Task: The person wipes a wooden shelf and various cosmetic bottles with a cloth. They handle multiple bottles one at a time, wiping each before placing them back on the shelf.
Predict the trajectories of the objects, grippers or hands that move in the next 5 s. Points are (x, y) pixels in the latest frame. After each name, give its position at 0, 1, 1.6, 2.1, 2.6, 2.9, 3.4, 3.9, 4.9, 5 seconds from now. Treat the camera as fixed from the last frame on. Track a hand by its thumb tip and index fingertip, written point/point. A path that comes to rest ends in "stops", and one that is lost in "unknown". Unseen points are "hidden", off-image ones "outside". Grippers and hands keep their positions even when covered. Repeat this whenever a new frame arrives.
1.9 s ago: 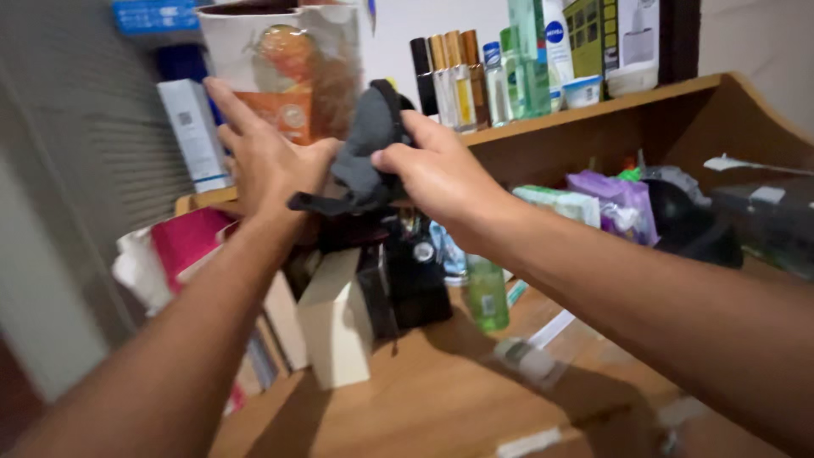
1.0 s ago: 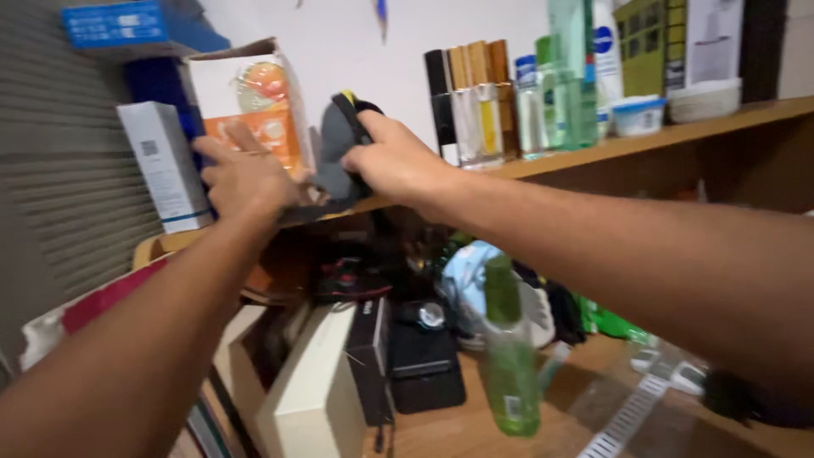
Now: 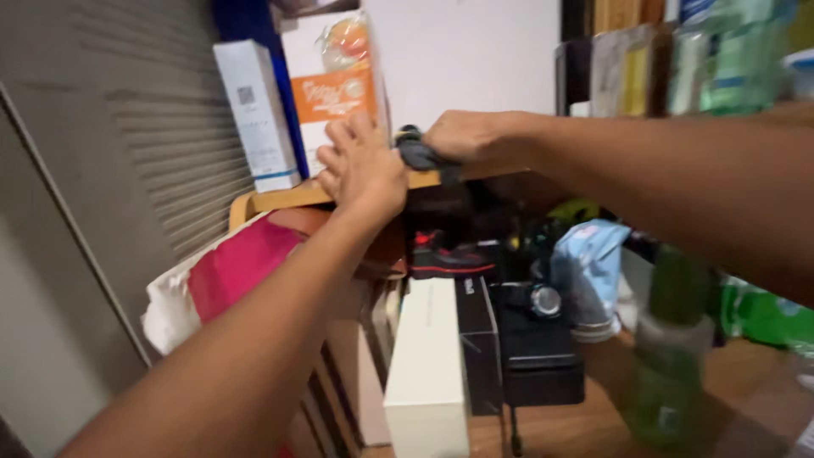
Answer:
gray and yellow cloth: (420, 153) (354, 192) (498, 159) (469, 143) (455, 137) (436, 147) (413, 142) (435, 158) (532, 144) (522, 137)
green spray bottle: (672, 350) (672, 350) (672, 350) (672, 350) (672, 350) (672, 350) (672, 350) (672, 350) (658, 346) (656, 344)
left hand: (390, 158)/(360, 124) (322, 133)/(332, 137) (435, 163)/(422, 148) (439, 206)/(420, 161) (439, 212)/(427, 166) (429, 204)/(414, 169) (424, 191)/(410, 163) (432, 167)/(414, 108) (679, 374)/(627, 286) (691, 385)/(644, 302)
right hand: (450, 175)/(440, 160) (358, 196)/(356, 181) (484, 142)/(498, 147) (459, 143)/(463, 146) (449, 144)/(462, 151) (447, 151)/(458, 160) (424, 151)/(420, 162) (441, 204)/(431, 183) (550, 147)/(512, 122) (550, 141)/(511, 112)

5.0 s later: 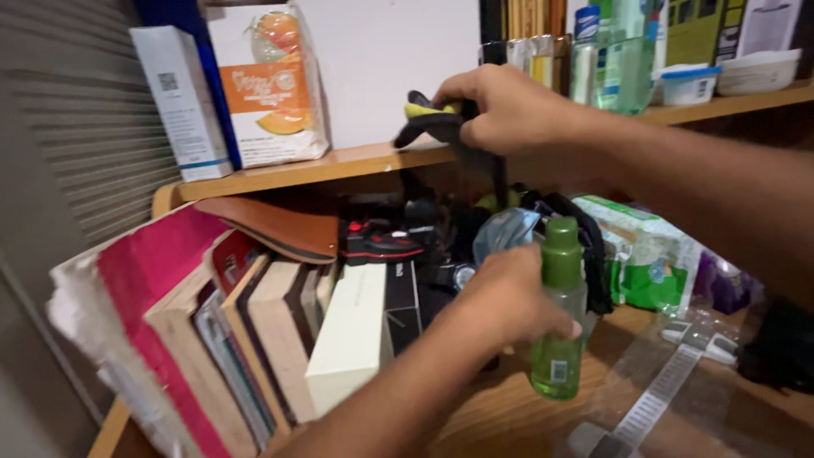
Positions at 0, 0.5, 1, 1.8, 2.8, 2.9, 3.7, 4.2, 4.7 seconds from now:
gray and yellow cloth: (448, 130) (428, 138) (434, 73) (428, 124) (419, 120) (417, 119) (408, 121) (409, 126) (379, 133)
green spray bottle: (560, 309) (503, 199) (397, 91) (376, 84) (361, 76) (361, 77) (351, 93) (352, 91) (336, 95)
left hand: (579, 337)/(549, 273) (524, 197)/(491, 174) (404, 83)/(380, 74) (397, 78)/(350, 48) (357, 117)/(331, 55) (358, 120)/(337, 63) (327, 132)/(326, 115) (328, 133)/(334, 122) (324, 134)/(327, 117)
right hand: (471, 133)/(438, 107) (453, 168)/(429, 139) (436, 57)/(413, 74) (431, 134)/(429, 128) (427, 135)/(429, 118) (426, 135)/(430, 120) (424, 135)/(426, 125) (403, 120)/(413, 131) (371, 126)/(380, 135)

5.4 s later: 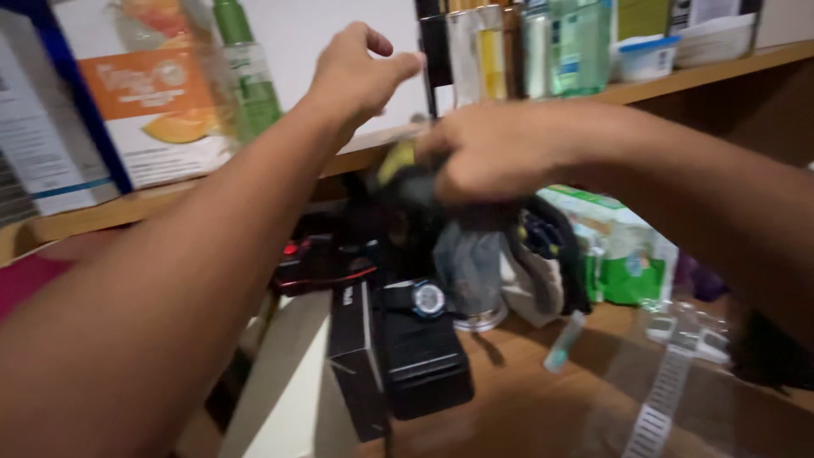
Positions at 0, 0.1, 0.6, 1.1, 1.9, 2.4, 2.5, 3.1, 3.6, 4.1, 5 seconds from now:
gray and yellow cloth: (420, 188) (481, 247) (571, 351) (571, 351) (571, 351) (590, 387) (583, 378) (749, 259) outside outside (802, 447)
black perfume bottle: (436, 57) (436, 57) (437, 51) (409, 55) (297, 49) (470, 116) (503, 142) (771, 254) outside outside outside
clear perfume bottle with gold cap: (464, 53) (464, 53) (466, 48) (438, 55) (355, 68) stops
left hand: (408, 62)/(380, 50) (442, 71)/(394, 52) (477, 87)/(462, 60) (450, 93)/(438, 63) (356, 69)/(307, 42) (493, 204)/(438, 128) (515, 227)/(458, 142) (677, 347)/(616, 222) (776, 446)/(778, 318) (782, 385)/(707, 213) (743, 457)/(633, 235)
right hand: (435, 199)/(435, 194) (487, 244)/(470, 239) (512, 218)/(488, 212) (514, 108)/(514, 76) (453, 122)/(449, 103) (650, 415)/(565, 356) (627, 398)/(570, 338) outside/(743, 138) outside/(768, 302) outside outside/(796, 385)

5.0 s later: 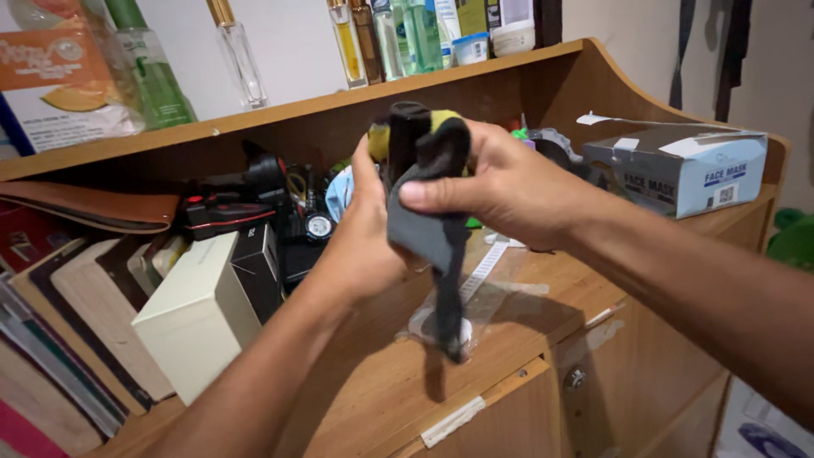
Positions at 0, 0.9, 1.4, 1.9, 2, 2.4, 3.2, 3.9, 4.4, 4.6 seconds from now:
gray and yellow cloth: (430, 204) (358, 201) (290, 176) (288, 160) (296, 158) (315, 158) (363, 152) (350, 44) (367, 65) (353, 69)
black perfume bottle: (404, 142) (272, 121) (199, 92) (127, 57) (141, 59) (173, 63) (234, 104) stops
clear perfume bottle with gold cap: (239, 53) (239, 53) (239, 53) (239, 53) (239, 53) (239, 53) (239, 53) (319, 62) (347, 59) (339, 68)
left hand: (435, 234)/(379, 130) (276, 96)/(309, 131) (203, 86)/(208, 102) (143, 68)/(114, 69) (160, 68)/(98, 49) (192, 92)/(150, 72) (214, 81)/(220, 76) (327, 49)/(322, 23) (350, 76)/(339, 59) (338, 90)/(327, 72)
right hand: (419, 190)/(408, 165) (337, 151)/(330, 177) (261, 133)/(265, 139) (265, 116)/(267, 121) (271, 113)/(273, 119) (294, 116)/(295, 125) (343, 114)/(344, 122) (330, 12)/(330, 2) (379, 63)/(359, 24) (345, 62)/(335, 37)

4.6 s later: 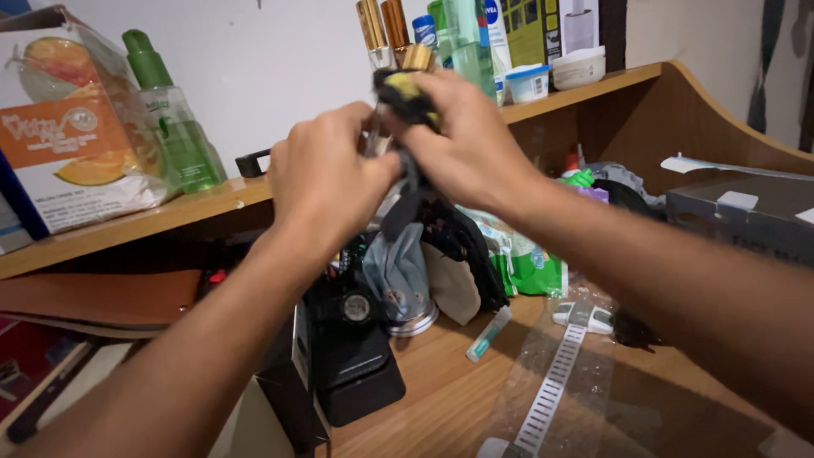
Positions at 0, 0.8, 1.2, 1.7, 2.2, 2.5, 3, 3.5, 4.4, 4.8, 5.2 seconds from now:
gray and yellow cloth: (404, 127) (442, 25) (370, 20) (333, 115) (336, 114) (332, 117) (300, 126) (274, 142) (268, 143) (379, 128) (413, 137)
black perfume bottle: (257, 164) (257, 164) (257, 164) (257, 164) (257, 164) (266, 158) (253, 81) (216, 89) (203, 75) (229, 54) (229, 54)
clear perfume bottle with gold cap: (392, 134) (401, 115) (348, 83) (288, 51) (319, 55) (318, 58) (277, 66) (241, 88) (226, 101) (246, 94) (246, 94)
left hand: (389, 157)/(374, 133) (396, 121)/(403, 122) (350, 92)/(353, 87) (286, 73)/(298, 78) (298, 90)/(295, 81) (296, 149)/(275, 142) (263, 97)/(254, 96) (227, 109)/(222, 101) (220, 110)/(189, 56) (353, 87)/(350, 81) (388, 78)/(376, 77)
right hand: (400, 125)/(386, 94) outside/(396, 20) outside/(341, 14) (298, 79)/(299, 97) (320, 101)/(356, 93) (327, 108)/(358, 102) (287, 117)/(320, 106) (262, 140)/(273, 118) (258, 141)/(261, 128) (373, 128)/(375, 118) (384, 127)/(396, 134)

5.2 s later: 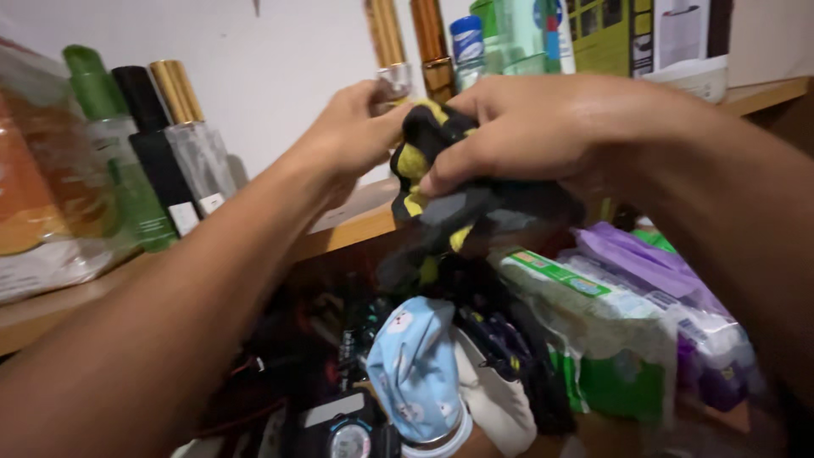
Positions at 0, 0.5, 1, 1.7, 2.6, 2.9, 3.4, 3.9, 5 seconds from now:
gray and yellow cloth: (458, 197) (382, 121) (318, 112) (311, 199) (344, 138) (331, 179) (335, 180) (313, 183) (451, 191)
yellow perfume bottle with gold cap: (392, 70) (302, 118) (263, 92) (244, 15) (273, 99) (278, 106) (258, 126) (232, 127) (230, 92)
left hand: (423, 98)/(408, 96) (316, 60)/(364, 92) (301, 37)/(327, 75) (284, 13)/(351, 43) outside/(287, 50) (241, 4)/(282, 73) (278, 109)/(229, 97) (242, 132)/(216, 100) (427, 90)/(411, 63)
right hand: (412, 183)/(432, 189) (312, 44)/(324, 75) (302, 14)/(303, 47) (262, 58)/(294, 4) (278, 71)/(291, 113) (285, 134)/(301, 151) (289, 156)/(313, 155) (268, 172)/(293, 171) (393, 158)/(420, 160)

